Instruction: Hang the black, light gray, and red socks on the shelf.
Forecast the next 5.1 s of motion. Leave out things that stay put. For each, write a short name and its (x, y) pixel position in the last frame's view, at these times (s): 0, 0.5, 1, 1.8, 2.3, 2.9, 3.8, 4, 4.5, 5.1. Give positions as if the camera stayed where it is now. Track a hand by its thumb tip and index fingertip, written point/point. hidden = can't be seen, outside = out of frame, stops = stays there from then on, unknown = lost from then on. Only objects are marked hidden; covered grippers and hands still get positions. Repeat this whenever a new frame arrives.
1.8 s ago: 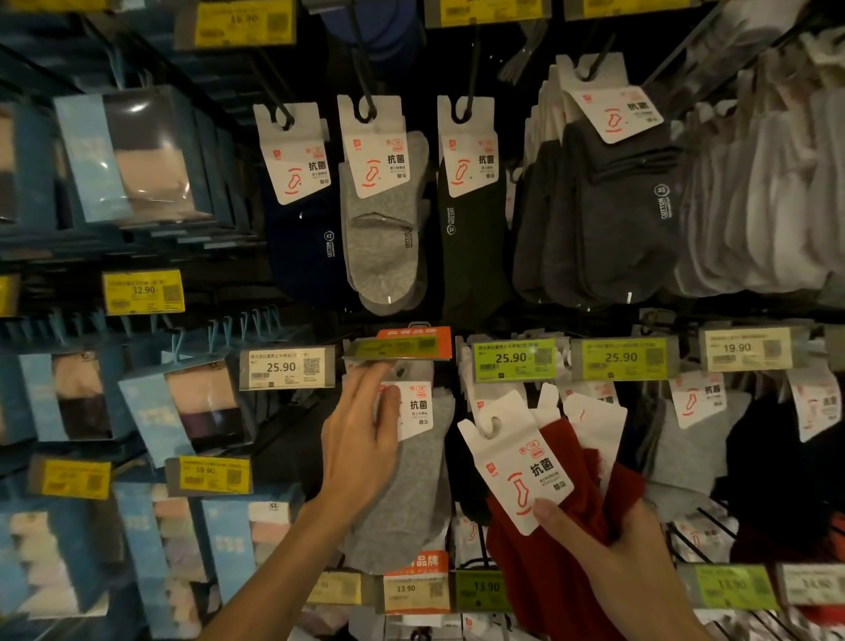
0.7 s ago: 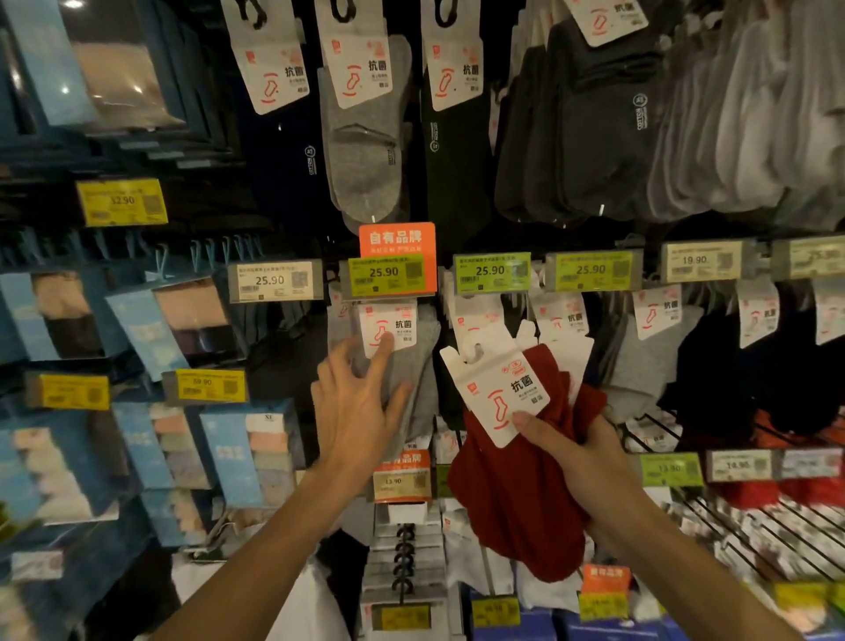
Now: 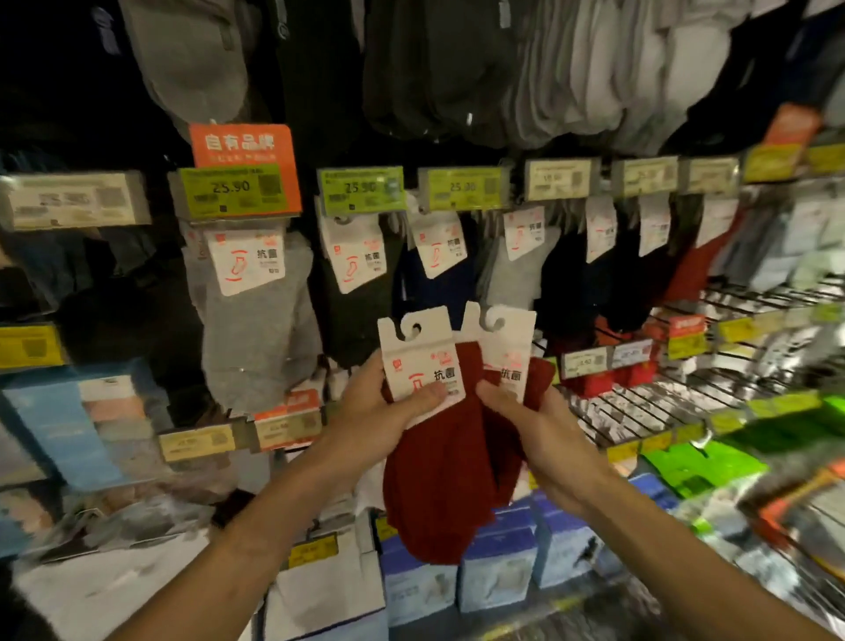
red socks pair: (436, 443) (688, 409) outside outside outside outside outside stops
red socks pair: (526, 390) (748, 412) outside outside outside outside outside outside (802, 269) (768, 244)
red socks pair: (499, 436) (685, 437) outside outside outside (844, 289) (828, 311) (795, 315) (740, 298) (748, 270)
yellow price tag with orange sign: (774, 161) (774, 161) (774, 161) (774, 161) (790, 145) (778, 162) (778, 162) (778, 162) (778, 162) (792, 134)
yellow price tag holder: hidden (833, 160) (833, 160) (833, 160) (841, 131) (816, 131) (835, 155) stops
left hand: (446, 386)/(430, 351) (644, 389)/(643, 364) (815, 303)/(808, 297) (789, 218)/(797, 194) (817, 176)/outside (790, 181)/(820, 132) (826, 248)/(820, 253) (798, 249)/(789, 257) (790, 195)/(773, 172) (794, 177)/(797, 122)
right hand: (478, 382)/(470, 363) (711, 389)/(709, 372) outside outside outside outside outside outside/(844, 240) (796, 228)/(792, 226) (761, 191)/(758, 197)

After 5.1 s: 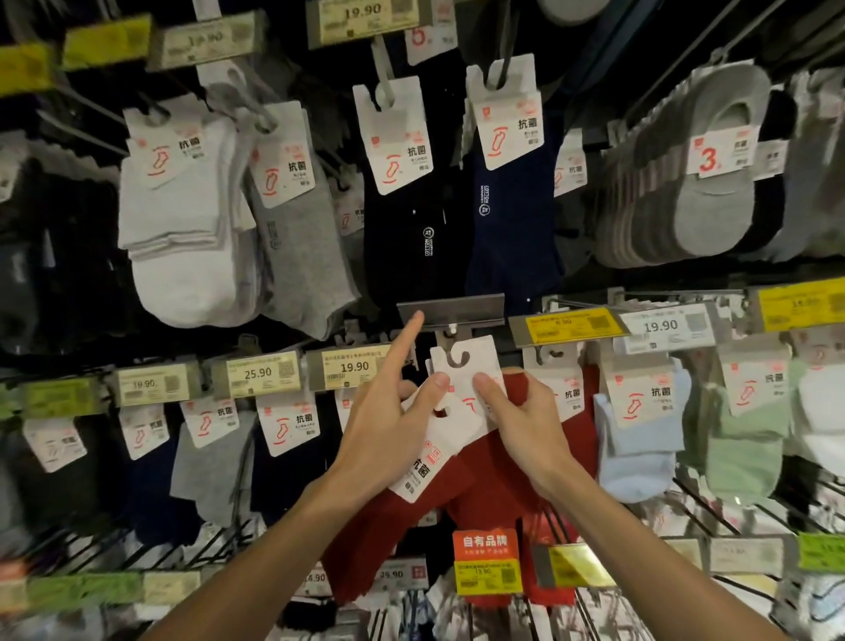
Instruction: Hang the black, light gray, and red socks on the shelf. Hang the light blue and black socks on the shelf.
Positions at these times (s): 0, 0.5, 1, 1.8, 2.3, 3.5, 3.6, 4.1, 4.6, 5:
red socks pair: (491, 449) (478, 447) (458, 442) stops
red socks pair: (396, 500) (408, 493) (485, 519) (566, 448) (575, 442) (541, 427) stops
yellow price tag with orange sign: (452, 312) (451, 311) (450, 345) stops
yellow price tag holder: (570, 325) (570, 325) (570, 325) (564, 318) (562, 296) (546, 310) stops
left hand: (441, 372)/(417, 306) (442, 374)/(416, 304) (493, 393)/(483, 382) (552, 365)/(558, 342) (561, 364)/(541, 300) outside outside outside outside outside
right hand: (478, 373)/(473, 382) (462, 378)/(460, 389) (512, 447)/(504, 447) (574, 376)/(587, 367) (578, 367)/(590, 360) outside outside unknown

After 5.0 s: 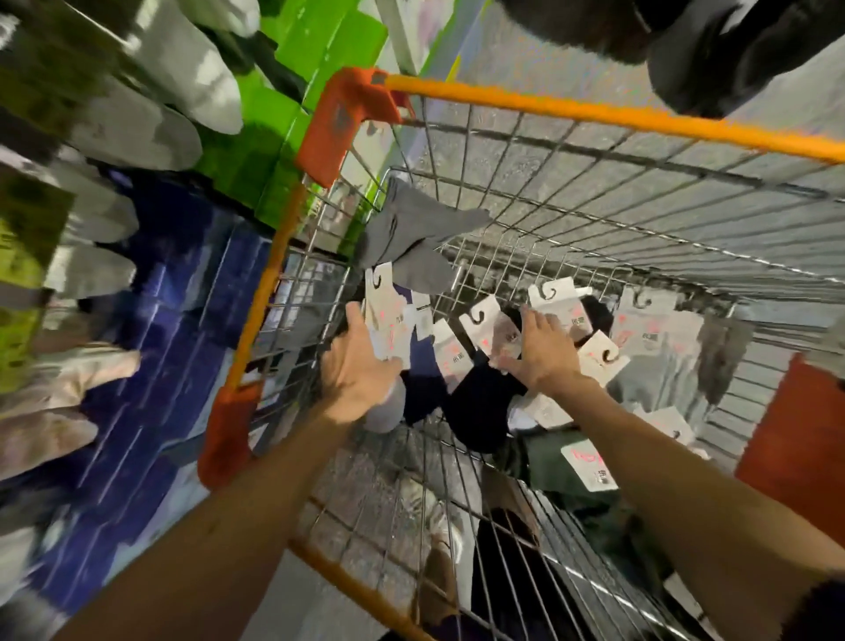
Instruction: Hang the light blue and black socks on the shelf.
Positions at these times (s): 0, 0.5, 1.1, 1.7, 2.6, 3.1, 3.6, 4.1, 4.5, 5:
light blue socks pair: (387, 350) (385, 356) (377, 361) (366, 456) hidden hidden hidden hidden hidden hidden
black socks pair: (499, 357) (473, 395) (463, 400) (576, 443) hidden hidden hidden hidden hidden hidden
black socks pair: (470, 390) (451, 410) (440, 409) (493, 446) hidden hidden hidden hidden hidden hidden
left hand: (393, 360)/(356, 316) (398, 366)/(360, 325) (410, 374)/(360, 329) (402, 472)/(378, 386) unknown
right hand: (493, 355)/(524, 304) (458, 394)/(470, 384) (446, 381)/(459, 379) (539, 426)/(537, 414) unknown

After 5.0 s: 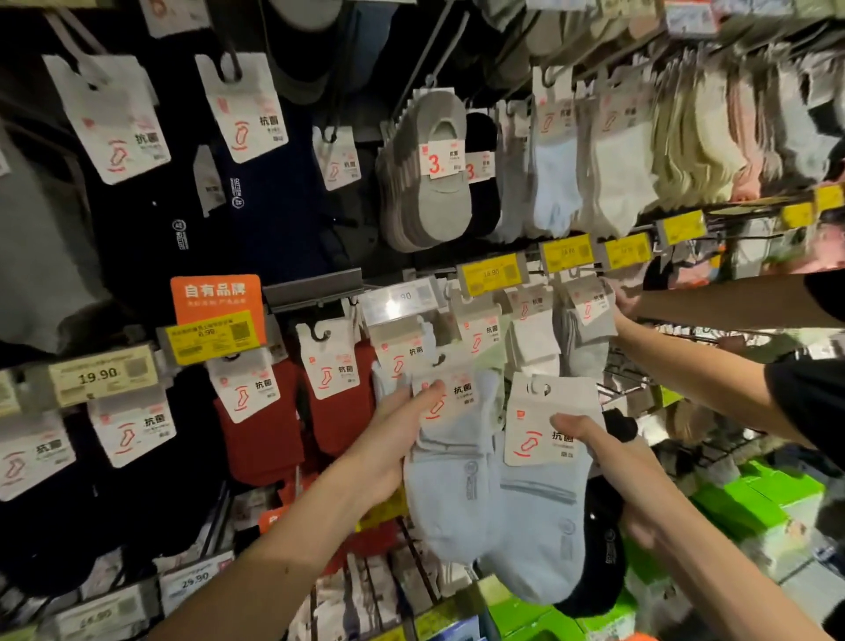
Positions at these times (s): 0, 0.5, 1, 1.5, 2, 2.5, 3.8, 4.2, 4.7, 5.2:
light blue socks pair: (452, 456) (432, 393) (413, 384) (417, 387) (418, 382) (417, 377) (409, 341) (409, 341) (409, 341) hidden
light blue socks pair: (545, 489) (546, 456) (535, 470) (530, 482) (528, 476) (510, 471) (473, 475) (446, 488) (397, 457) (405, 408)
black socks pair: (601, 529) (610, 467) (600, 497) (595, 506) (591, 492) (569, 478) (532, 493) (497, 459) (512, 464) (533, 448)
white 19.90 price tag holder: (399, 301) (402, 290) (396, 273) (394, 272) (391, 276) (393, 270) (403, 285) stops
left hand: (446, 388)/(447, 379) (420, 333)/(412, 312) (409, 330)/(385, 273) (411, 341)/(382, 278) (414, 353)/(377, 282) (399, 328)/(377, 269) (451, 391)/(441, 384) (440, 409)/(422, 394) (393, 382)/(391, 366) (394, 334)/(382, 307)
right hand: (553, 425)/(544, 426) (555, 399)/(552, 403) (547, 407)/(541, 402) (541, 419)/(534, 413) (539, 421)/(531, 411) (516, 422)/(512, 404) (478, 414)/(475, 393) (456, 404)/(454, 384) (490, 404)/(486, 382) (509, 392)/(504, 374)

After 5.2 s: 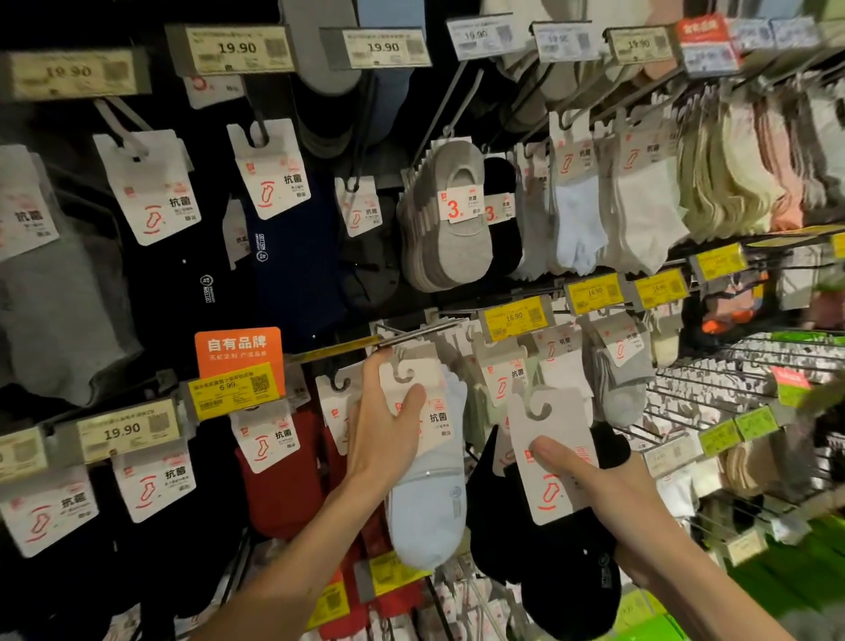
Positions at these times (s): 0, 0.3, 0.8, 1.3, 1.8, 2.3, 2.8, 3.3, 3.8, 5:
light blue socks pair: (426, 463) (427, 440) (428, 437) (431, 429) (423, 415) stops
black socks pair: (568, 515) (565, 516) (560, 505) (560, 510) (560, 534) (539, 560) (501, 575) outside (165, 538) (200, 245)
black socks pair: (499, 509) (494, 510) (491, 505) (492, 506) (486, 529) (447, 559) (407, 605) outside (43, 583) outside
cream 19.90 price tag holder: (73, 73) (73, 73) (73, 73) (73, 73) (73, 73) (73, 73) (73, 73) (73, 73) (73, 73) (53, 26)
left hand: (414, 384)/(402, 356) (418, 372)/(395, 340) (426, 372)/(392, 339) (441, 385)/(392, 339) (420, 420)/(401, 381) (454, 490)/(459, 467) (400, 550)/(407, 525) (259, 590)/(280, 599) (82, 430)/(119, 417) (37, 110)/(19, 18)
right hand: (538, 450)/(532, 428) (534, 452)/(529, 437) (529, 450)/(525, 434) (536, 450)/(528, 435) (653, 368)/(618, 343) (630, 406)/(603, 392) (488, 479)/(474, 486) (372, 515)/(361, 537) (145, 385)/(133, 393) (157, 141)/(160, 162)

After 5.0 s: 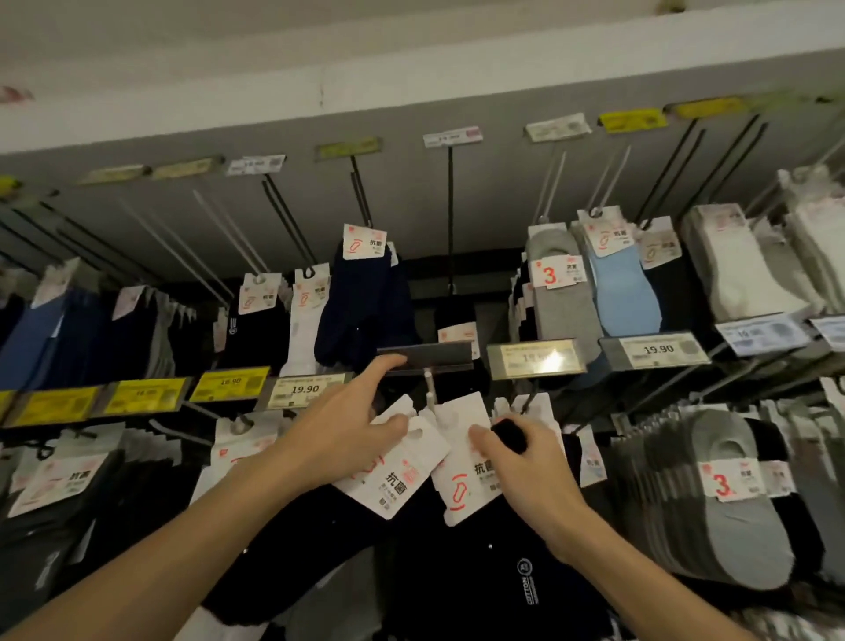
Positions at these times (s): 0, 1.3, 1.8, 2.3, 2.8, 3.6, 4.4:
black socks pair: (495, 529) (454, 508) (447, 510) (448, 500) (449, 516) (419, 505) (419, 505)
black socks pair: (323, 529) (306, 502) (305, 503) (300, 496) (303, 502) (436, 639) (727, 616)
cream 19.90 price tag holder: (425, 354) (429, 352) (429, 351) (423, 349) (425, 351) (425, 383) (425, 383)
left hand: (408, 412)/(411, 353) (398, 400)/(409, 337) (397, 397)/(406, 337) (391, 400)/(400, 336) (396, 402)/(403, 335) (465, 471)/(459, 478) (645, 465)/(636, 424)
right hand: (473, 429)/(468, 444) (431, 392)/(425, 406) (439, 382)/(434, 411) (428, 378)/(433, 401) (429, 391)/(429, 414) (492, 518)/(487, 525) (681, 484)/(688, 479)

